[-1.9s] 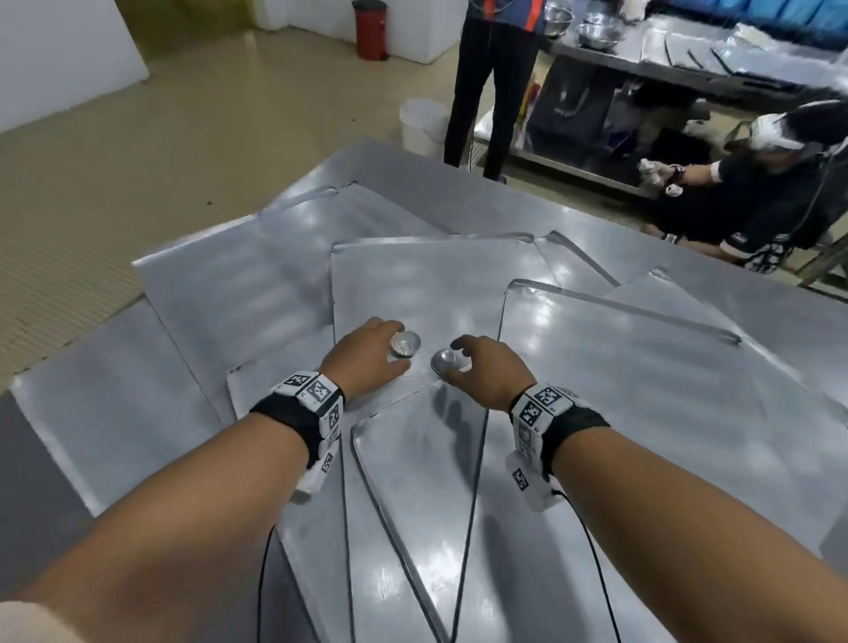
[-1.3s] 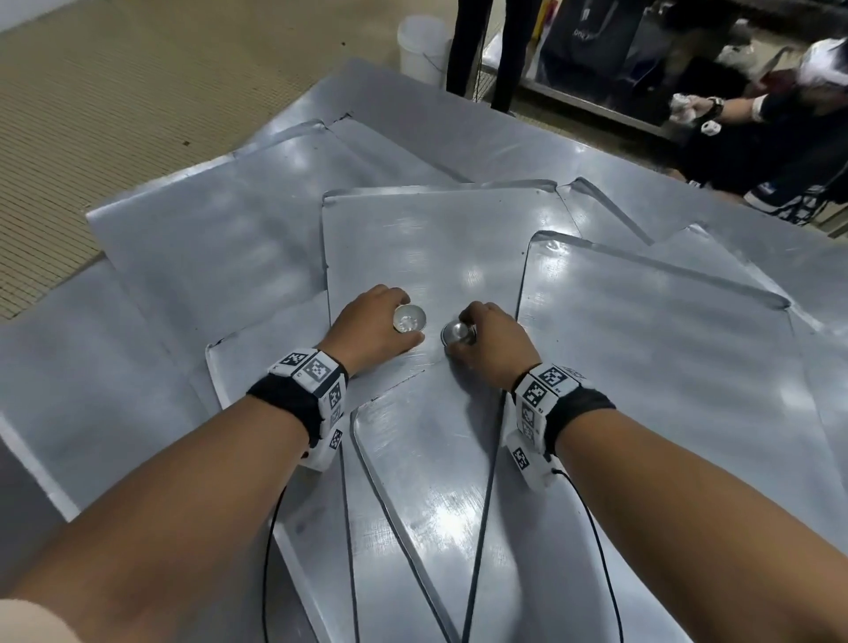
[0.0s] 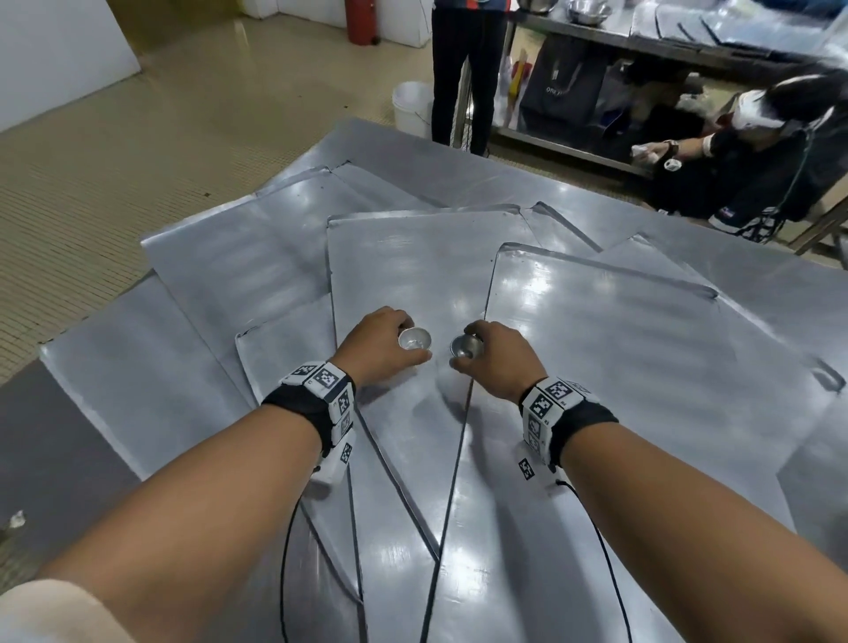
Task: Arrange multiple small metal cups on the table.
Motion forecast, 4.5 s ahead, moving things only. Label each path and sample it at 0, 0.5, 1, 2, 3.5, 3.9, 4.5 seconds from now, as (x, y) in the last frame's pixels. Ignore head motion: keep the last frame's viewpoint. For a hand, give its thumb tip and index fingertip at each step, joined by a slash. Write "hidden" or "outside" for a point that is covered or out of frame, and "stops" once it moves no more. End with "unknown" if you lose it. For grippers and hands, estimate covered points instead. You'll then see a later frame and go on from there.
small metal cup: (415, 339) (537, 460) outside outside outside outside outside
small metal cup: (466, 347) (591, 455) outside outside outside outside outside
left hand: (431, 354)/(413, 333) (544, 464)/(517, 426) outside outside outside outside outside
right hand: (451, 358)/(465, 333) (567, 465)/(579, 423) outside outside outside outside outside

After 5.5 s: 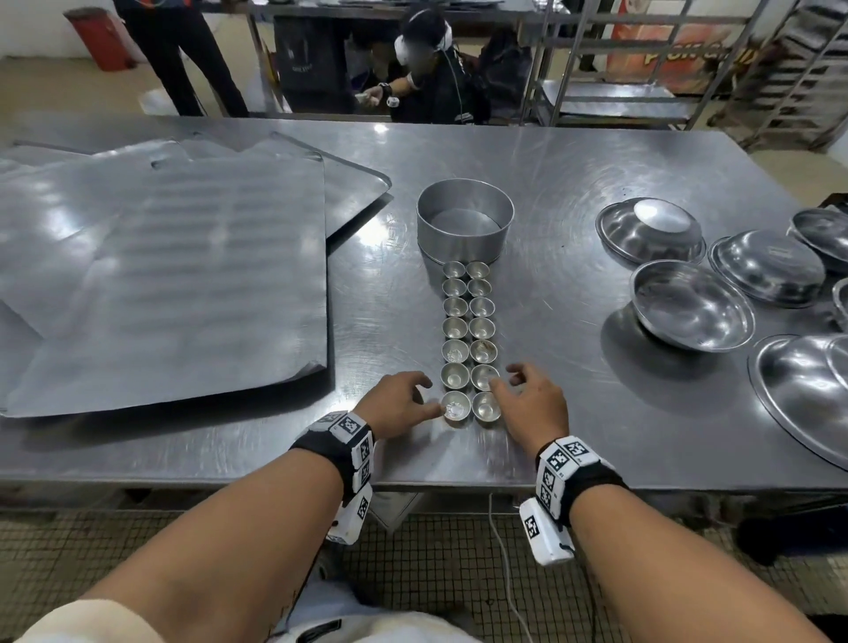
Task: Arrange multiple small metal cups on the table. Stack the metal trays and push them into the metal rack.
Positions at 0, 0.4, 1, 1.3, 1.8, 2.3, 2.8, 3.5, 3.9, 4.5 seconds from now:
flat metal tray: (205, 265) (205, 265) (205, 265) (192, 268) (202, 266) (214, 265) (181, 249) (188, 211) (216, 208) (215, 206)
left hand: (446, 407)/(431, 384) (340, 315)/(330, 304) (113, 313)/(93, 291) (104, 313)/(82, 289) (103, 308)/(81, 301) (106, 311)/(78, 296) (72, 284)/(47, 274) (99, 224)/(90, 212) (134, 213)/(127, 203) (111, 227)/(102, 224)
right hand: (493, 378)/(506, 372) (385, 295)/(399, 293) (264, 290)/(295, 271) (279, 299)/(313, 273) (299, 296)/(318, 279) (304, 291)/(324, 275) (271, 273)/(288, 258) (250, 253)/(276, 247) (265, 248)/(293, 246) (271, 262)/(303, 259)

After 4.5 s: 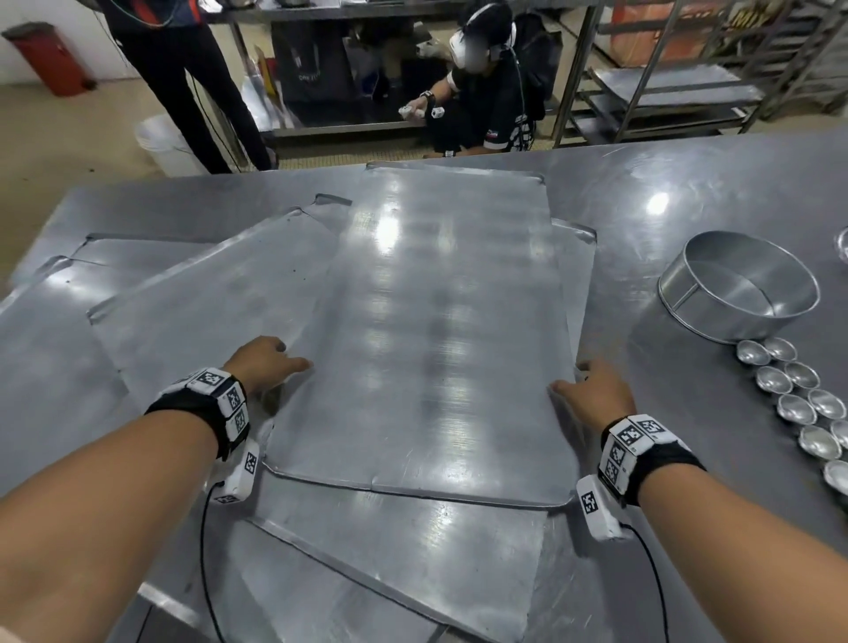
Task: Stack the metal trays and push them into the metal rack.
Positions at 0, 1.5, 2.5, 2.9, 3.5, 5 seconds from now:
flat metal tray: (444, 312) (451, 327) (486, 329) (489, 330) (493, 343) (608, 414)
flat metal tray: (424, 544) (424, 544) (424, 544) (424, 544) (424, 544) outside
left hand: (312, 359)/(281, 350) (349, 313)/(318, 303) (385, 294)/(361, 273) (361, 340)/(344, 344) (356, 408)/(340, 420) outside
right hand: (553, 383)/(577, 368) (551, 317)/(574, 304) (590, 327)/(602, 311) (591, 369)/(594, 363) (620, 457)/(620, 454) outside

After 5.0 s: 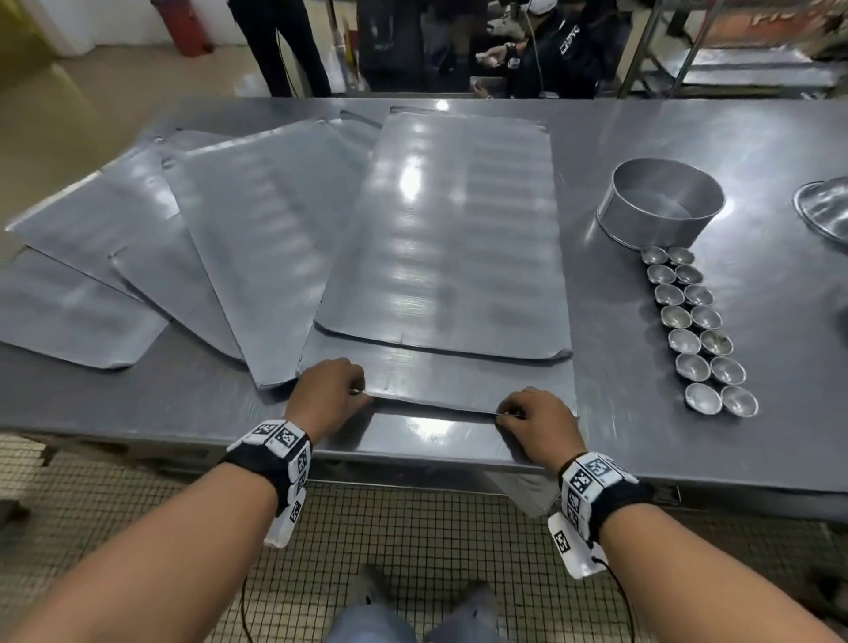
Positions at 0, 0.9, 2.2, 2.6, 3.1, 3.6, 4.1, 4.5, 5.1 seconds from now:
flat metal tray: (460, 219) (427, 253) (447, 245) (436, 279) (438, 316) (447, 333) (445, 353) (447, 379) (450, 359)
flat metal tray: (444, 378) (419, 416) (425, 422) (412, 472) (416, 528) (450, 566) (429, 563) (427, 584) (434, 575)
left hand: (372, 391)/(361, 391) (348, 441)/(336, 434) (325, 332)/(309, 320) (304, 375)/(288, 355) (298, 427)/(284, 405) (353, 543)/(330, 456) (349, 597)/(352, 520) (358, 590)/(331, 565) (314, 466)/(289, 445)
right hand: (498, 412)/(497, 412) (477, 468)/(478, 461) (549, 366)/(554, 366) (548, 417)/(553, 416) (565, 463)/(567, 454) (540, 502)/(563, 454) (485, 616)/(493, 527) (483, 601)/(492, 584) (578, 499)/(595, 491)

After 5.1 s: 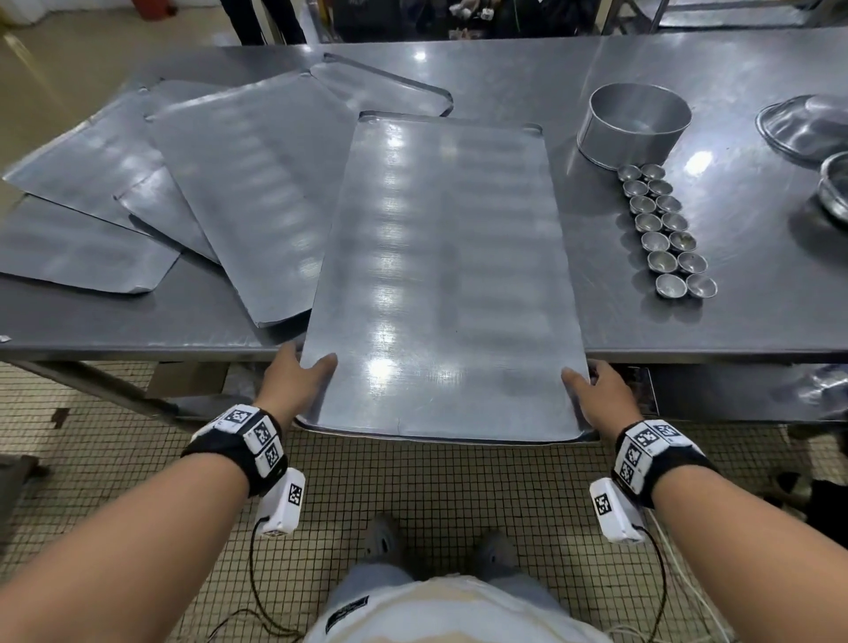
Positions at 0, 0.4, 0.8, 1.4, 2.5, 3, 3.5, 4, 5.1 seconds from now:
flat metal tray: (448, 259) (457, 263) (460, 263) (473, 281) (401, 199) outside outside outside outside
flat metal tray: (444, 439) (457, 449) (462, 454) (481, 485) (455, 439) (198, 414) outside outside outside
left hand: (333, 352)/(307, 342) (347, 361)/(330, 362) (347, 329)/(332, 334) (351, 354)/(350, 366) (261, 327)/(258, 351) outside outside outside outside
right hand: (565, 370)/(579, 368) (574, 370)/(596, 370) (588, 347)/(581, 363) (604, 358)/(600, 388) (575, 260)/(577, 284) (276, 157)/(311, 176) outside outside outside

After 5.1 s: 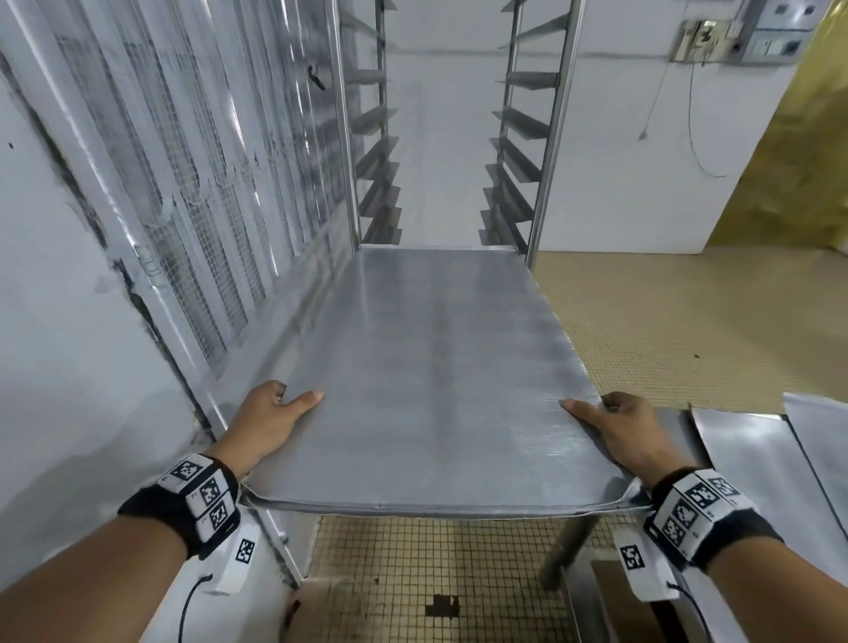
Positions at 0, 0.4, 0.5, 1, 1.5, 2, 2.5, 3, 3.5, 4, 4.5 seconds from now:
flat metal tray: (441, 358) (439, 334) (440, 327) (451, 295) (446, 269) (445, 235) (444, 215) (440, 210) (440, 210) (444, 202) (450, 185)
flat metal tray: (441, 513) (435, 486) (435, 478) (450, 430) (445, 389) (444, 339) (445, 301) (438, 286) (437, 283) (444, 270) (446, 243)
left hand: (321, 391)/(296, 407) (326, 369)/(299, 388) (327, 362)/(304, 380) (345, 327)/(329, 339) (360, 301)/(340, 317) (369, 266)/(349, 281) (369, 245)/(362, 249) (377, 248)/(359, 244) (397, 283)/(386, 266) (425, 272)/(423, 258) (424, 238)/(418, 241)
right hand: (565, 399)/(588, 423) (562, 379)/(580, 398) (563, 372)/(582, 390) (565, 334)/(591, 352) (537, 311)/(554, 328) (522, 275)/(534, 287) (516, 246)/(528, 262) (498, 266)/(518, 265) (490, 284)/(497, 278) (463, 270)/(466, 263) (461, 243)/(461, 239)

